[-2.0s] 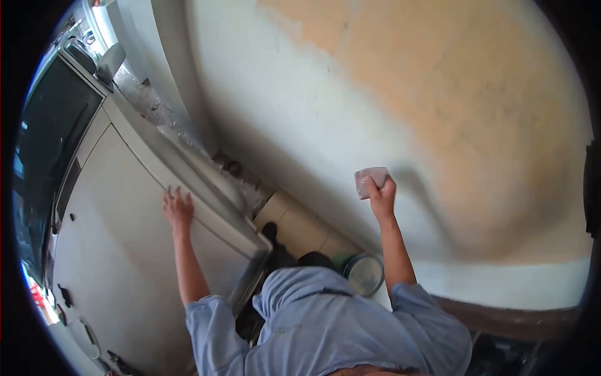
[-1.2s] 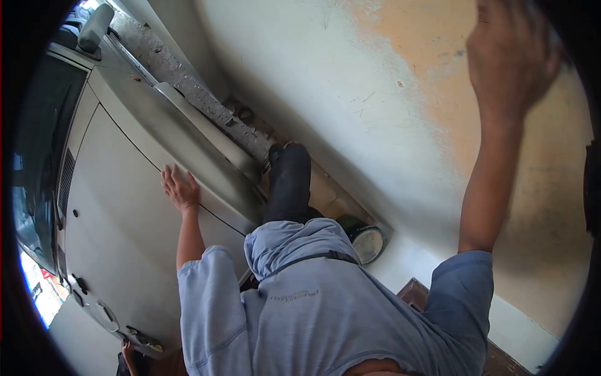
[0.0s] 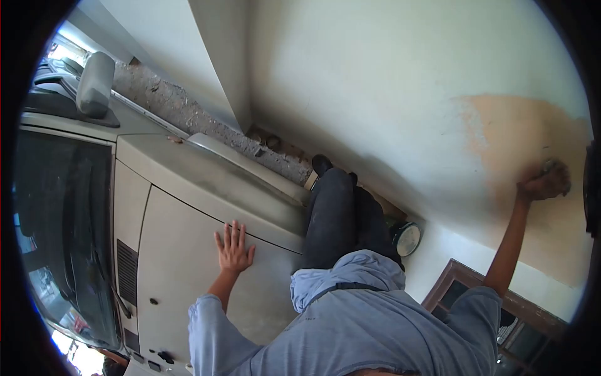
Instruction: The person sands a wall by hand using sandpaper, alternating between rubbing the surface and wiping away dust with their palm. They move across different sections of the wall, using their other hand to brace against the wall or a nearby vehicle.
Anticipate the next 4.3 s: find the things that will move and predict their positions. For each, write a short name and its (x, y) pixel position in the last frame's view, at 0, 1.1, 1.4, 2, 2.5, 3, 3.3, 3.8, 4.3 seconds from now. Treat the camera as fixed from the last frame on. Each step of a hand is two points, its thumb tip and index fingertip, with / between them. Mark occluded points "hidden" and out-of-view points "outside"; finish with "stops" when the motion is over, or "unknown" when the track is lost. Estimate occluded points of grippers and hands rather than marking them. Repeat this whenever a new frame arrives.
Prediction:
folded brown sandpaper: (554, 175) (545, 145) (543, 149) (543, 138) (565, 104) (500, 88) hidden hidden hidden
left hand: (253, 247)/(241, 225) (223, 227)/(214, 201) (221, 227)/(213, 202) (224, 191)/(222, 173) outside outside unknown
right hand: (536, 159)/(558, 160) (529, 130)/(552, 129) (526, 139)/(547, 135) (519, 121)/(541, 115) (562, 118)/(576, 111) (508, 86)/(520, 63) unknown

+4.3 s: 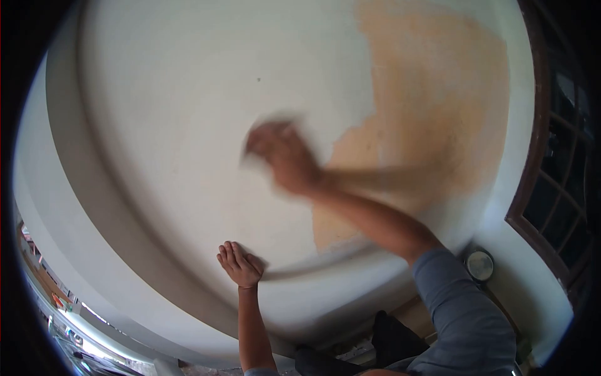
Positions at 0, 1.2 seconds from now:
folded brown sandpaper: (269, 139) (354, 146)
left hand: (246, 255)/(231, 243) (227, 236)/(207, 222)
right hand: (281, 143)/(267, 127) (338, 173)/(333, 157)

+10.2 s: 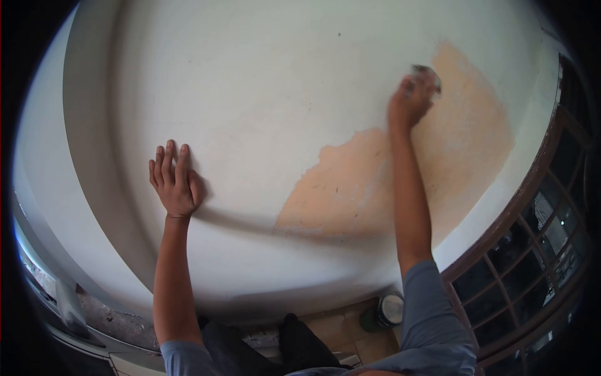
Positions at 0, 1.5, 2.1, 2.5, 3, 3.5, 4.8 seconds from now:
folded brown sandpaper: (424, 82) (451, 76) (447, 56) (390, 17) (259, 63) (275, 27) (131, 102)
right hand: (406, 77)/(425, 72) (442, 73)/(447, 66) (440, 49)/(448, 46) (383, 32)/(382, 16) (263, 85)/(251, 61) (268, 46)/(260, 21) (145, 114)/(129, 105)

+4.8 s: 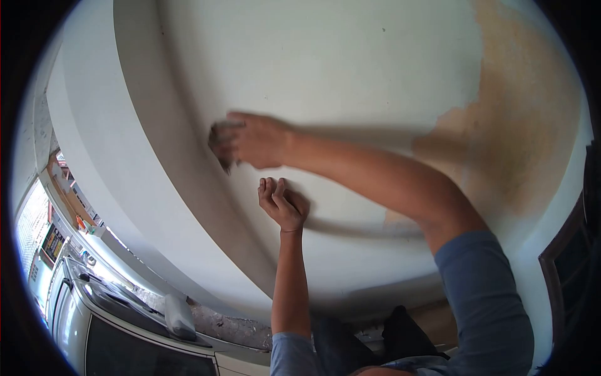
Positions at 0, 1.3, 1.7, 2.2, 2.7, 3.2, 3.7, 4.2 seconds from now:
folded brown sandpaper: (223, 145) (433, 73) (379, 193) (345, 154) (333, 157) (328, 170) (349, 154) (397, 213)
left hand: (281, 191)/(278, 179) (282, 190)/(272, 175) (280, 193)/(271, 177) (280, 193)/(271, 177) (279, 191)/(273, 178) (276, 192)/(272, 177) (277, 191)/(274, 176) (390, 198)/(396, 207)
right hand: (240, 151)/(222, 147) (427, 93)/(421, 64) (389, 198)/(371, 193) (360, 163)/(340, 155) (346, 165)/(325, 160) (344, 173)/(320, 168) (351, 179)/(340, 160) (421, 185)/(392, 189)

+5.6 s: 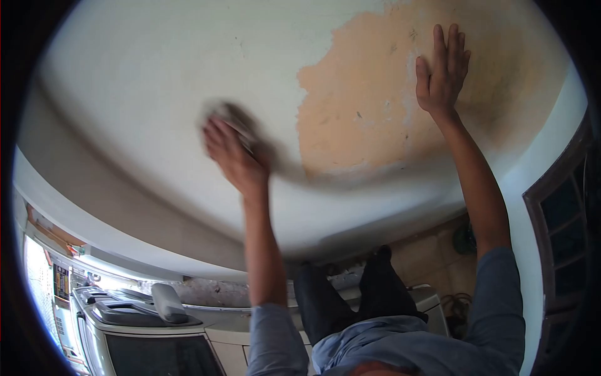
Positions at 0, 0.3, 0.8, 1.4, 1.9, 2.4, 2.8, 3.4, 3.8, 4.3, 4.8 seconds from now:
folded brown sandpaper: (228, 127) (178, 66) (159, 53) (206, 73) (238, 113) (297, 205) (270, 205) (341, 187) (253, 161) (328, 200) (297, 205)
left hand: (247, 143)/(217, 119) (206, 80)/(172, 60) (183, 60)/(162, 40) (234, 87)/(204, 58) (257, 132)/(232, 107) (277, 215)/(291, 193) (248, 221)/(257, 192) (342, 203)/(345, 188) (260, 177)/(225, 154) (316, 210)/(328, 184) (283, 208)/(298, 189)

